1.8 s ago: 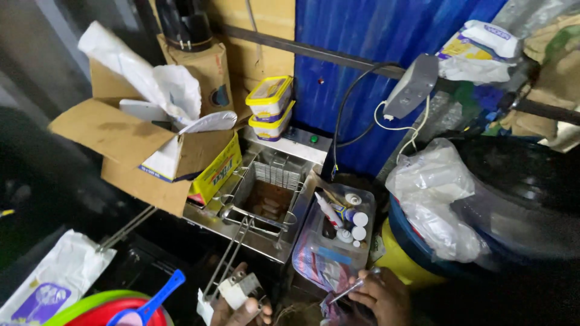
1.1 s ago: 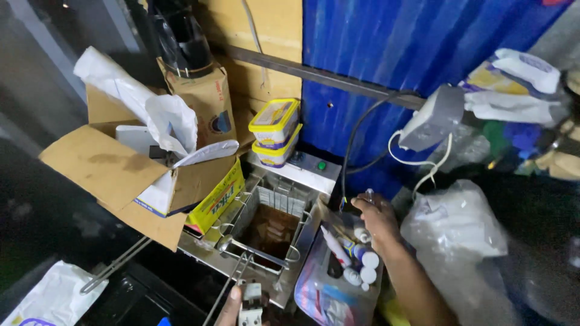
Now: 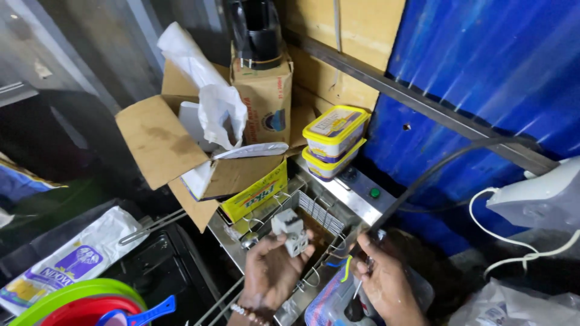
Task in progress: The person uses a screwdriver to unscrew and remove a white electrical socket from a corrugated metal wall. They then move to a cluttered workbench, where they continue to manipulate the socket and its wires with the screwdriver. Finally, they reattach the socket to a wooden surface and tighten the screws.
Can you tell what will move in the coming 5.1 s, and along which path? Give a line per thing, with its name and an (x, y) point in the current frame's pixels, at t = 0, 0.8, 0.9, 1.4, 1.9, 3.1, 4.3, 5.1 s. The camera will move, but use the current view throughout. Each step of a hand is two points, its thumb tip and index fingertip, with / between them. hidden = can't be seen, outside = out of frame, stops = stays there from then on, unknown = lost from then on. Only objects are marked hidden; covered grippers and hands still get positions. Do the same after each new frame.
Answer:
white circuit breaker: (290, 232) (304, 218) (306, 221) (305, 225) (304, 225) (312, 238) (312, 237) (277, 243)
clear-handled tester screwdriver: (371, 258) (388, 250) (387, 250) (358, 233) (351, 237) (356, 225) (355, 223) (377, 239)
thick black power cable: (435, 168) (431, 158) (431, 158) (431, 158) (431, 158) (431, 158) (431, 158) (438, 156)
left hand: (282, 240)/(287, 226) (292, 219)/(306, 214) (294, 223)/(308, 217) (296, 239)/(308, 205) (299, 236)/(307, 205) (309, 236)/(317, 234) (308, 233)/(316, 233) (274, 251)/(265, 241)
right hand: (359, 236)/(367, 244) (382, 240)/(386, 254) (396, 234)/(389, 242) (367, 228)/(363, 226) (357, 241)/(351, 231) (354, 221)/(365, 220) (357, 223)/(364, 205) (362, 241)/(359, 230)

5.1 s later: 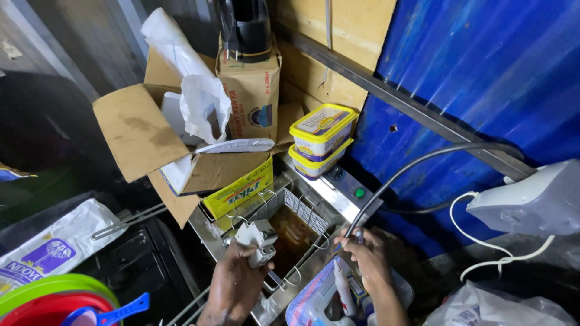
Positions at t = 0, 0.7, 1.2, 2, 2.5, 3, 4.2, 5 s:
white circuit breaker: (257, 243) (284, 233) (284, 238) (283, 237) (293, 233) (288, 224) (295, 226) (313, 223)
clear-handled tester screwdriver: (360, 241) (353, 264) (349, 260) (345, 255) (350, 254) (352, 256) (352, 255) (361, 253)
left hand: (254, 251)/(244, 240) (281, 252)/(285, 217) (280, 256)/(288, 218) (281, 258)/(285, 224) (286, 249)/(293, 225) (281, 240)/(295, 217) (301, 249)/(300, 214) (330, 246)/(306, 195)
right hand: (344, 242)/(342, 231) (323, 267)/(338, 258) (314, 252)/(334, 254) (309, 250)/(327, 250) (314, 247)/(329, 252) (314, 253)/(314, 240) (321, 249)/(322, 237) (335, 247)/(337, 242)

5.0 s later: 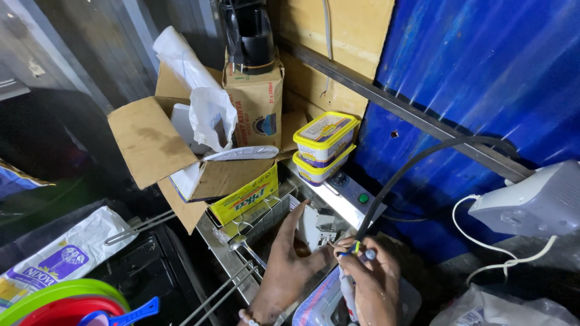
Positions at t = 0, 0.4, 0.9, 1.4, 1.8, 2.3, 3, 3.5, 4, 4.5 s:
white circuit breaker: (318, 228) (323, 225) (325, 221) (328, 227) (329, 229) (331, 228) (330, 230) (332, 232) (336, 235) (339, 236)
clear-handled tester screwdriver: (366, 257) (374, 254) (385, 257) (412, 224) (385, 216) (380, 215) (376, 212) (368, 210) stops
thick black power cable: (415, 159) (415, 157) (417, 153) (416, 153) (413, 154) (415, 154) (418, 154) (422, 154) (429, 155) (431, 157)
left hand: (335, 249)/(311, 201) (341, 243)/(314, 197) (341, 239)/(314, 194) (343, 245)/(320, 200) (343, 245)/(324, 202) (343, 247)/(326, 204) (342, 247)/(324, 205) (344, 245)/(322, 204) (348, 252)/(328, 206) (356, 260)/(328, 205)
right hand: (341, 251)/(343, 247) (345, 247)/(351, 253) (368, 261)/(369, 244) (412, 215)/(404, 213) (388, 209)/(391, 208) (381, 205)/(385, 208) (371, 199)/(384, 213) (368, 211)/(366, 207) (364, 214)/(370, 204) (371, 215)/(370, 210)

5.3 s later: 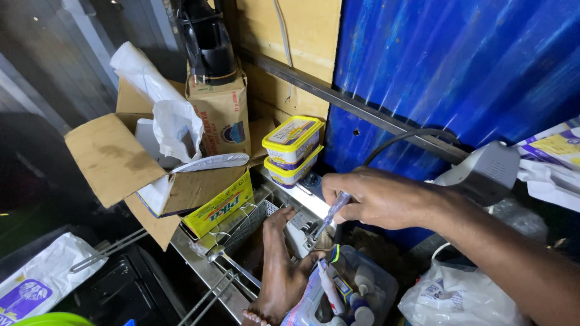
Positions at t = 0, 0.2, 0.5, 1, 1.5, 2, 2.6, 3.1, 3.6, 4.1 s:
white circuit breaker: (304, 233) (304, 232) (299, 231) (300, 231) (296, 227) (298, 227) (294, 227) (283, 228) (284, 246) (287, 249)
clear-handled tester screwdriver: (333, 212) (332, 213) (329, 213) (325, 214) (326, 213) (326, 219) (326, 216) (323, 203) (363, 240) (333, 272)
thick black power cable: (379, 149) (378, 149) (378, 149) (377, 149) (377, 150) (374, 150) (373, 152) (371, 152) (367, 161) (370, 162)
left hand: (326, 251)/(293, 210) (327, 251)/(294, 212) (322, 250)/(289, 210) (322, 247)/(284, 207) (314, 245)/(278, 199) (311, 249)/(289, 207) (310, 246)/(288, 207) (303, 245)/(273, 207) (287, 255)/(286, 234) (286, 263)/(286, 234)
right hand: (338, 217)/(343, 208) (328, 218)/(338, 213) (331, 222)/(338, 207) (324, 217)/(332, 210) (336, 219)/(329, 211) (336, 225)/(336, 217) (326, 223)/(335, 221) (319, 209)/(330, 211) (340, 243)/(350, 240) (313, 257)/(318, 257)

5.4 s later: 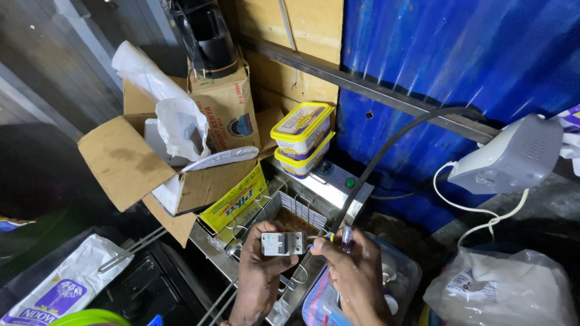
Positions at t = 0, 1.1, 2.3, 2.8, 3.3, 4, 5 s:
white circuit breaker: (283, 244) (308, 256) (354, 283) (353, 276) (356, 269) (352, 262) (351, 261)
clear-handled tester screwdriver: (346, 246) (349, 266) (399, 241) (398, 256) (399, 257) (391, 259) (384, 261)
thick black power cable: (390, 143) (387, 143) (391, 132) (388, 130) (385, 130) (379, 130) (374, 135)
left hand: (300, 262)/(276, 232) (320, 272)/(320, 236) (355, 250)/(364, 236) (358, 237)/(370, 230) (357, 234)/(360, 219) (354, 230)/(355, 218) (348, 229)/(353, 220)
right hand: (318, 242)/(333, 244) (332, 241)/(334, 254) (384, 238)/(374, 235) (408, 253)/(399, 251) (405, 259)/(403, 253) (394, 268)/(388, 256) (386, 272)/(377, 259)

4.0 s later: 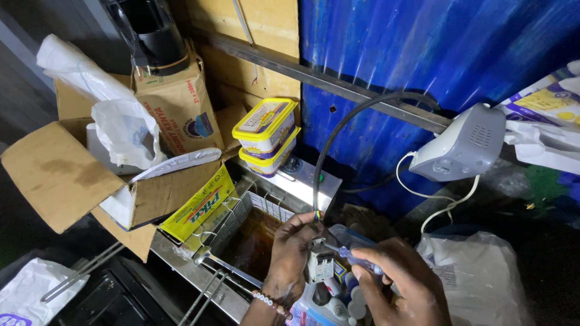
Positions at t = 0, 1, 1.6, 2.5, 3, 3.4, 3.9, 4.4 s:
white circuit breaker: (322, 260) (319, 260) (319, 262) (316, 260) (316, 260) (314, 260) (313, 259) (311, 256)
clear-handled tester screwdriver: (355, 257) (349, 260) (346, 255) (343, 255) (342, 251) (338, 247) stops
thick black power cable: (341, 125) (336, 131) stops
left hand: (322, 227)/(322, 215) (315, 228)/(320, 218) (313, 230)/(318, 219) (309, 230)/(317, 218) (307, 228)/(315, 217) (305, 228)/(312, 217) (303, 226)/(310, 215) (299, 223)/(308, 212)
right hand: (359, 266)/(353, 254) (352, 270)/(342, 259) (352, 260)/(350, 249) (346, 265)/(351, 251) (342, 259)/(352, 247) (339, 259)/(342, 238) (335, 260)/(341, 243) (329, 252)/(348, 255)

